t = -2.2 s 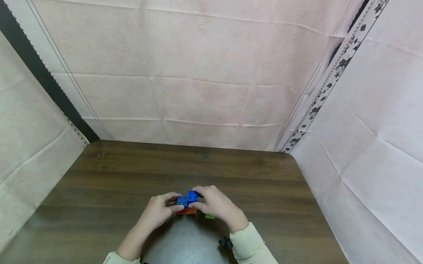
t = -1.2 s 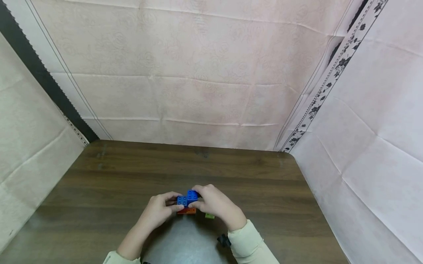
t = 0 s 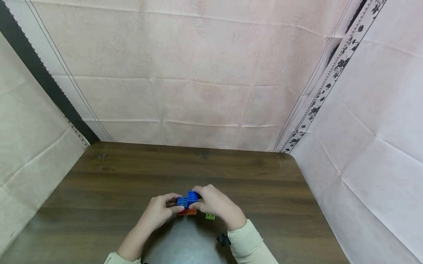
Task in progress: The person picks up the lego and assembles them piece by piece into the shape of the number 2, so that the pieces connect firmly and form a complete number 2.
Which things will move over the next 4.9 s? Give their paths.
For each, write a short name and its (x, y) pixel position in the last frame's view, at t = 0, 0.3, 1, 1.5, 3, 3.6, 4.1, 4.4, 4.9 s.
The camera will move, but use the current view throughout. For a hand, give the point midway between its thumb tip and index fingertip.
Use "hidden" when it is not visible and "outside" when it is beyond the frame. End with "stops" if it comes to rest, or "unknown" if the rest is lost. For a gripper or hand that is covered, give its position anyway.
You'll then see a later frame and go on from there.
right hand: (188, 201) (188, 201) (189, 201) (188, 201) (192, 200) (195, 201) (202, 202) (209, 205) (210, 211)

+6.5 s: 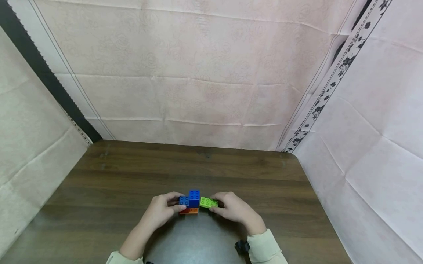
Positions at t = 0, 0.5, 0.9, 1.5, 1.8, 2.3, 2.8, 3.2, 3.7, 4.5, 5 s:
lime green lego plate: (210, 203) (209, 197) (210, 193) (209, 189) (202, 191) (194, 193) (190, 194) stops
right hand: (207, 205) (207, 200) (208, 196) (208, 192) (201, 193) (193, 195) (189, 195) stops

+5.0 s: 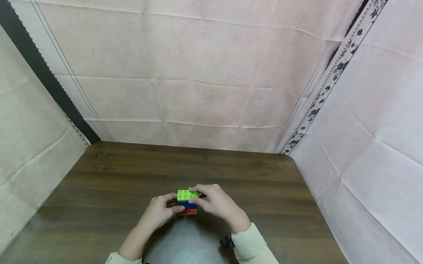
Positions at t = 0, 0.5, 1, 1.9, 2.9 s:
dark blue square lego brick: (192, 204) (192, 204) (192, 202) (194, 202) (203, 199)
lime green lego plate: (188, 195) (187, 195) (188, 195) (189, 194) (198, 190)
orange, red and blue lego assembly: (188, 209) (187, 209) (188, 209) (189, 210) (194, 217)
right hand: (187, 196) (187, 196) (191, 196) (195, 200) (204, 202)

